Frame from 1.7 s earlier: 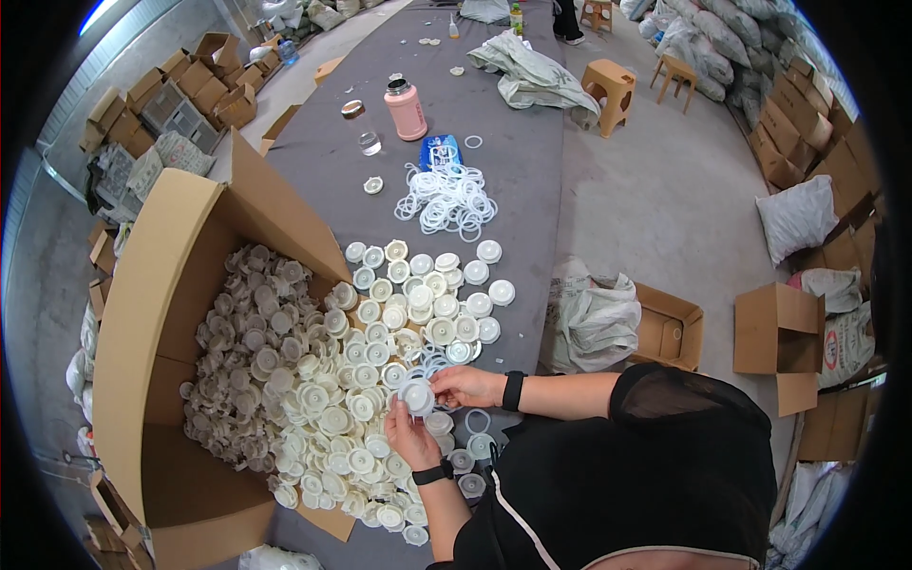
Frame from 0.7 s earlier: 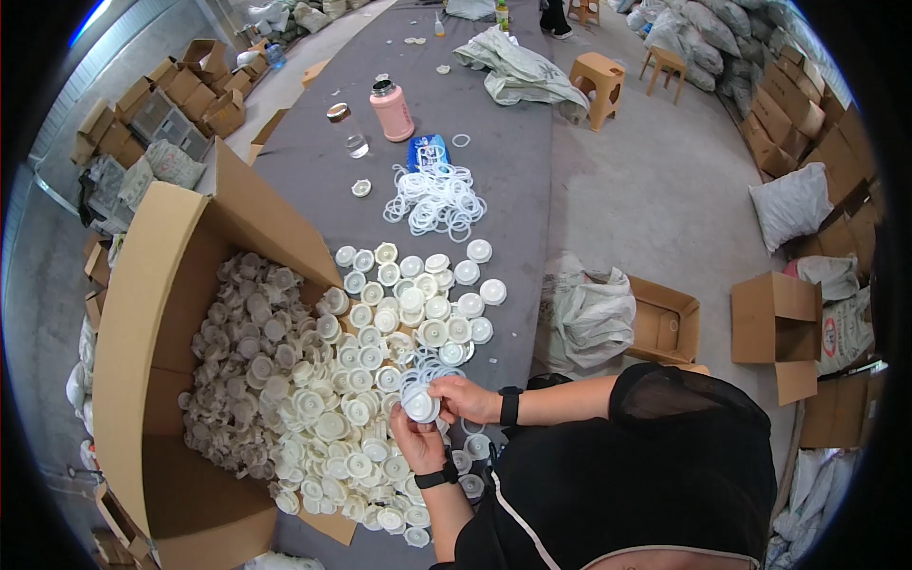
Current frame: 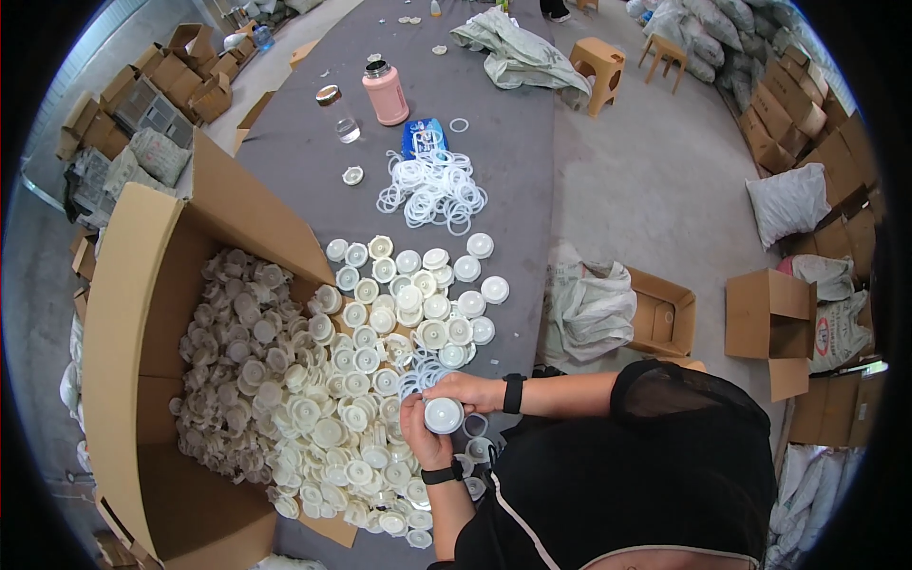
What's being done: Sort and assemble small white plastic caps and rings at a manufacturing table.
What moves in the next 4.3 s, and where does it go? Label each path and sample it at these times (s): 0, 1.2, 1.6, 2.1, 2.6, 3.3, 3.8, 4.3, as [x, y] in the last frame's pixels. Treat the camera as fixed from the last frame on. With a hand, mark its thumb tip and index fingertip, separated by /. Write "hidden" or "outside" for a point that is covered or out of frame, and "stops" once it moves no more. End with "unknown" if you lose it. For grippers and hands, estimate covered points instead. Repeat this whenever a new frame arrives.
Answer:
white plastic cap: hidden [429, 352] [437, 356] [439, 372] [427, 381] [438, 412] [439, 365] hidden
translucent sealing ring: hidden hidden [413, 384] [409, 396] [425, 387] [438, 413] [439, 366] hidden
left hand: [410, 403]/[416, 399] [410, 374]/[404, 367] [420, 394]/[415, 389] [400, 403]/[398, 401] [416, 402]/[418, 402] [408, 407]/[415, 404] [393, 402]/[387, 397] [381, 407]/[377, 403]
right hand: [428, 388]/[438, 404] [433, 341]/[431, 345] [440, 348]/[440, 355] [447, 369]/[442, 368] [443, 381]/[437, 380] [436, 386]/[442, 407] [434, 339]/[439, 359] [423, 361]/[419, 361]

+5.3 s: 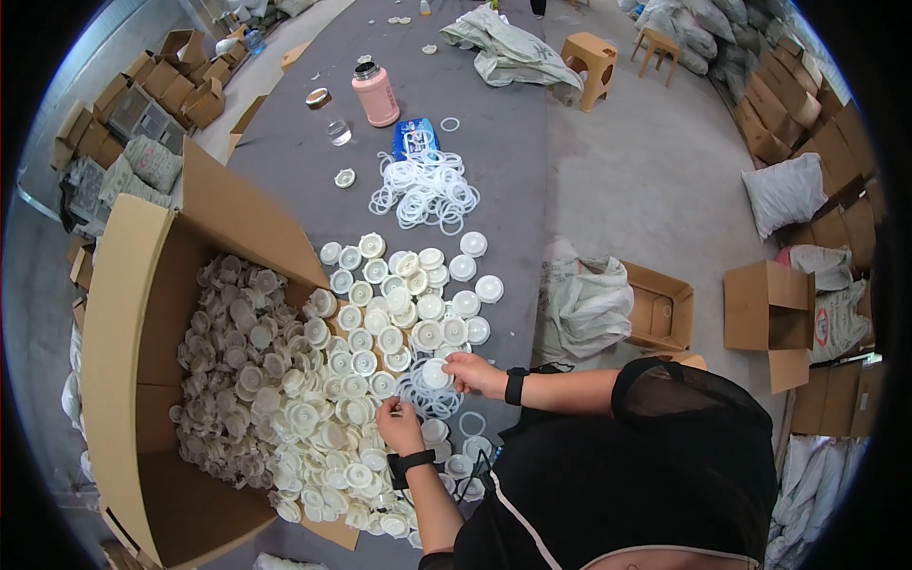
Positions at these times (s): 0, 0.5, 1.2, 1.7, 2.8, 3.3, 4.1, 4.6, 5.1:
white plastic cap: [436, 373] [431, 383] [429, 385] [419, 393] [427, 335] hidden hidden hidden hidden
translucent sealing ring: [403, 399] [421, 394] [427, 390] [419, 396] [428, 337] hidden hidden hidden hidden
white plastic cap: hidden hidden hidden hidden hidden [421, 386] [437, 374] [448, 361] [421, 368]
left hand: [402, 404]/[396, 401] [420, 406]/[416, 405] [430, 408]/[423, 409] [410, 410]/[414, 410] [335, 439]/[320, 434] [405, 395]/[402, 386] [417, 374]/[416, 370] [409, 364]/[410, 364] [415, 391]/[416, 390]
right hand: [443, 367]/[443, 370] [444, 382]/[445, 386] [440, 395]/[441, 395] [436, 394]/[433, 400] [446, 308]/[436, 313] [422, 372]/[421, 371] [445, 352]/[437, 367] [455, 345]/[452, 354] [439, 363]/[434, 370]

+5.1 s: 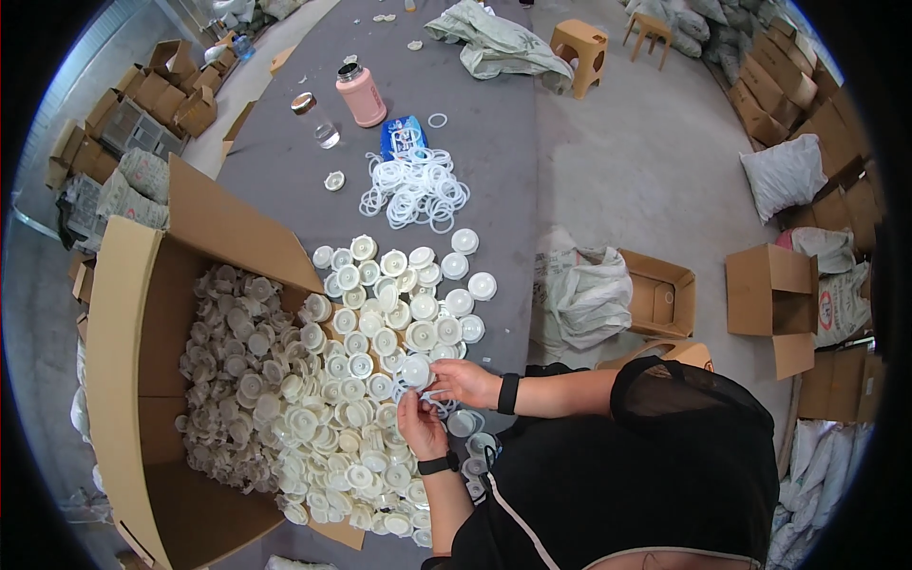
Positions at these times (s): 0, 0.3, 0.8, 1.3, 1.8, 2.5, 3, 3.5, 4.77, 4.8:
white plastic cap: [415, 370] [421, 378] [422, 381] [439, 410] [442, 353] stops
translucent sealing ring: [410, 380] [420, 383] [423, 386] [439, 412] [441, 356] hidden hidden hidden hidden hidden
white plastic cap: hidden hidden hidden hidden hidden [455, 389] [446, 383] [423, 393] [436, 439] [438, 439]
translucent sealing ring: hidden hidden hidden hidden hidden hidden [410, 404] [419, 399] [436, 440] [438, 440]
left hand: [409, 394]/[411, 393] [415, 400]/[419, 404] [418, 403]/[419, 408] [407, 404]/[416, 400] [459, 426]/[443, 418] [432, 405]/[422, 396] [409, 409]/[407, 409] [432, 413]/[427, 405] [402, 426]/[416, 424] [403, 425]/[416, 423]
right hand: [432, 365]/[427, 372] [437, 375]/[432, 382] [437, 388]/[437, 390] [432, 386]/[436, 405] [443, 322]/[436, 335] [451, 393]/[453, 393] [445, 370]/[445, 381] [432, 382]/[435, 390] [423, 415]/[438, 435] [422, 416]/[439, 435]

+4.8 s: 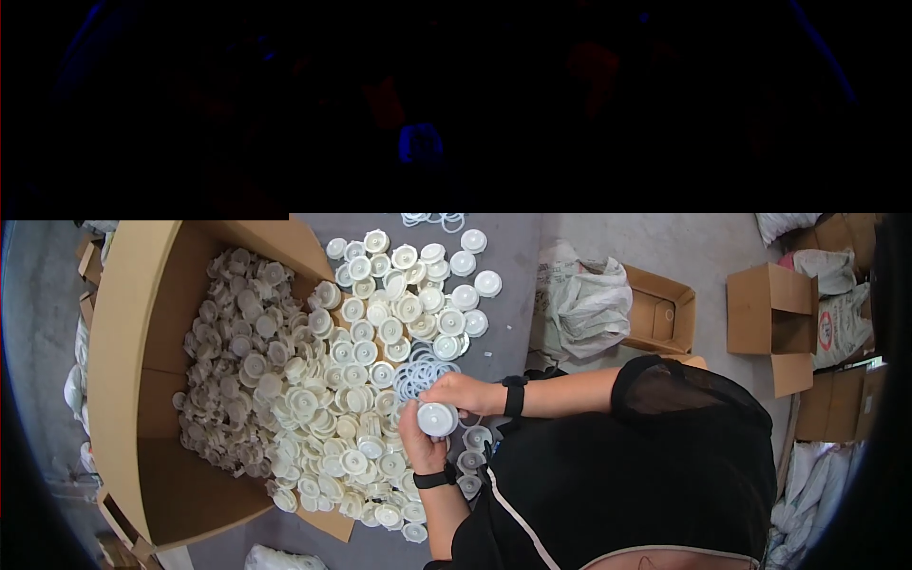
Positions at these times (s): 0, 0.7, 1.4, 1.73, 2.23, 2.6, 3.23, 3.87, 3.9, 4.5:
white plastic cap: [437, 418] [451, 317] hidden hidden hidden hidden hidden hidden hidden hidden
translucent sealing ring: [437, 419] [451, 318] hidden hidden hidden hidden hidden hidden hidden hidden
white plastic cap: hidden hidden hidden hidden [413, 385] [450, 368] [427, 380] [435, 397] [435, 399] [444, 375]
translucent sealing ring: hidden hidden hidden hidden hidden [413, 371] [419, 390] [435, 400] [435, 402] [444, 376]
left hand: [404, 403]/[417, 402] [376, 428]/[360, 426] [382, 425]/[373, 426] [381, 425]/[367, 421] [397, 396]/[397, 395] [416, 376]/[410, 374] [411, 397]/[415, 404] [418, 409]/[420, 413] stops
right hand: [424, 391]/[438, 413] [448, 290]/[442, 299] [419, 402]/[417, 411] [410, 402]/[409, 412] [414, 386]/[414, 387] [450, 363]/[451, 365] [439, 371]/[437, 377] [451, 385]/[446, 393] [452, 386]/[446, 395] [440, 354]/[443, 370]

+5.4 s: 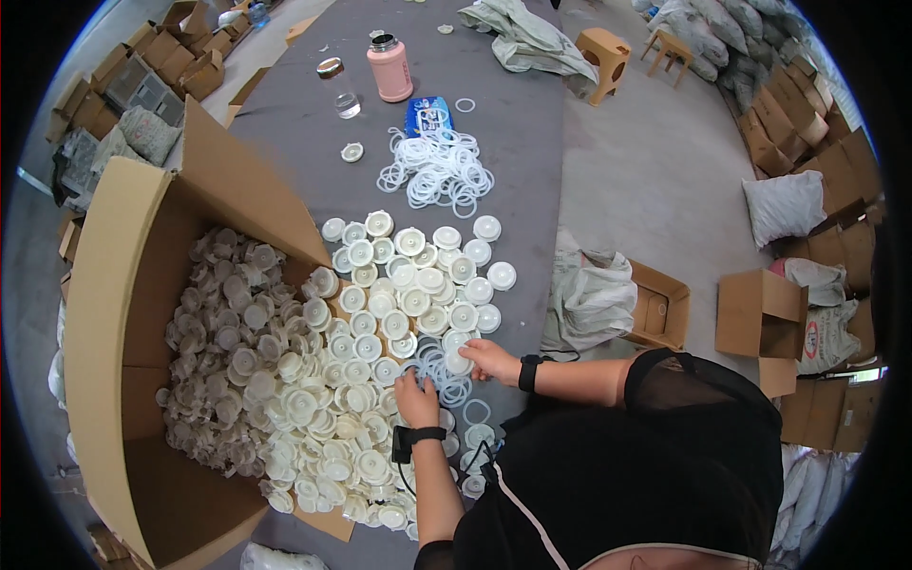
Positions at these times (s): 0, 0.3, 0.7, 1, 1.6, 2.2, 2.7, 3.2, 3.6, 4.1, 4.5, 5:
white plastic cap: [459, 359] [456, 361] [437, 378] [445, 379] [442, 390] [450, 418] [444, 380] hidden hidden hidden hidden hidden
translucent sealing ring: [412, 370] [416, 375] [432, 389] [441, 388] [442, 393] [450, 419] [444, 382] hidden hidden hidden hidden hidden
white plastic cap: hidden hidden hidden hidden hidden hidden hidden [412, 414] [429, 357] [442, 365] [423, 385] [440, 399]
translucent sealing ring: hidden hidden hidden hidden hidden hidden hidden hidden [415, 379] [409, 393] [420, 390] [440, 402]
left hand: [425, 381]/[414, 371] [420, 383]/[415, 383] [433, 402]/[429, 398] [444, 405]/[441, 400] [432, 407]/[433, 400] [418, 412]/[432, 415] [393, 433]/[381, 435] [371, 445]/[357, 443] [416, 382]/[411, 379] [407, 402]/[403, 400] [415, 407]/[414, 406] [423, 412]/[426, 405]
right hand: [460, 350]/[458, 355] [462, 358]/[461, 360] [448, 378]/[446, 380] [456, 380]/[455, 382] [460, 400]/[457, 400] [461, 395]/[457, 418] [445, 361]/[445, 377] [433, 419]/[419, 401] [433, 370]/[439, 371] [443, 373]/[449, 374] [442, 396]/[437, 392] [451, 384]/[449, 398]

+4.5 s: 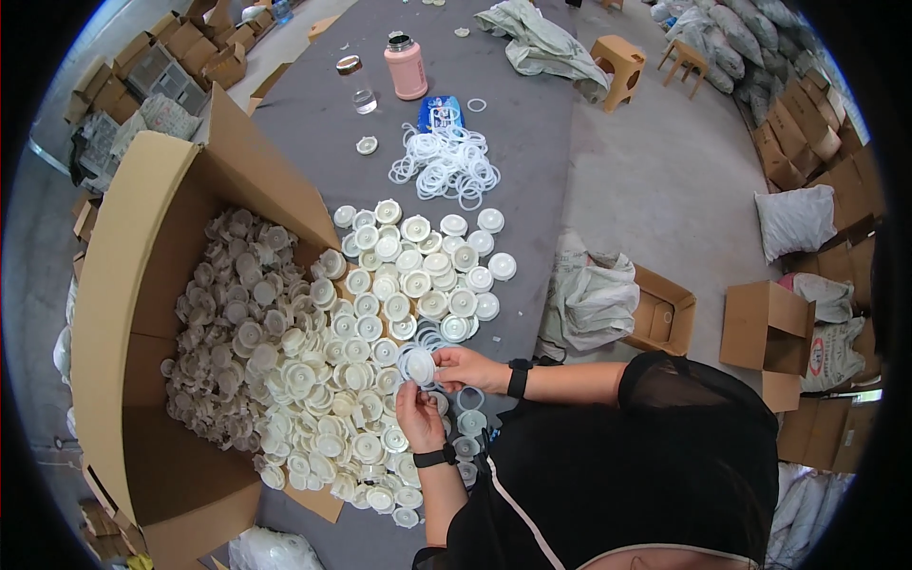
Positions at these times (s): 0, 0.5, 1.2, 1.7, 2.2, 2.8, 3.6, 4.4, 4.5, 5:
white plastic cap: [418, 365] [432, 376] [430, 302] hidden hidden hidden hidden hidden hidden hidden
translucent sealing ring: [415, 369] [432, 379] [430, 304] hidden hidden hidden hidden hidden hidden hidden
white plastic cap: hidden hidden hidden hidden [435, 349] [426, 353] [417, 359] [444, 395] [445, 361] hidden
translucent sealing ring: hidden hidden hidden hidden hidden [409, 363] [417, 362] [444, 397] [445, 363] hidden
left hand: [409, 386]/[408, 385] [415, 389]/[418, 383] [363, 412]/[350, 412] [361, 421]/[345, 415] [412, 365]/[400, 357] [410, 375]/[406, 370] [416, 380]/[417, 377] [415, 381]/[418, 386] [405, 386]/[404, 386] [358, 411]/[332, 398]
right hand: [434, 375]/[431, 372] [443, 360]/[440, 375] [449, 295]/[447, 313] [418, 396]/[421, 405] [436, 338]/[438, 350] [434, 344]/[430, 352] [433, 368]/[432, 366] [427, 370]/[440, 388] [433, 346]/[437, 357] [436, 331]/[432, 338]

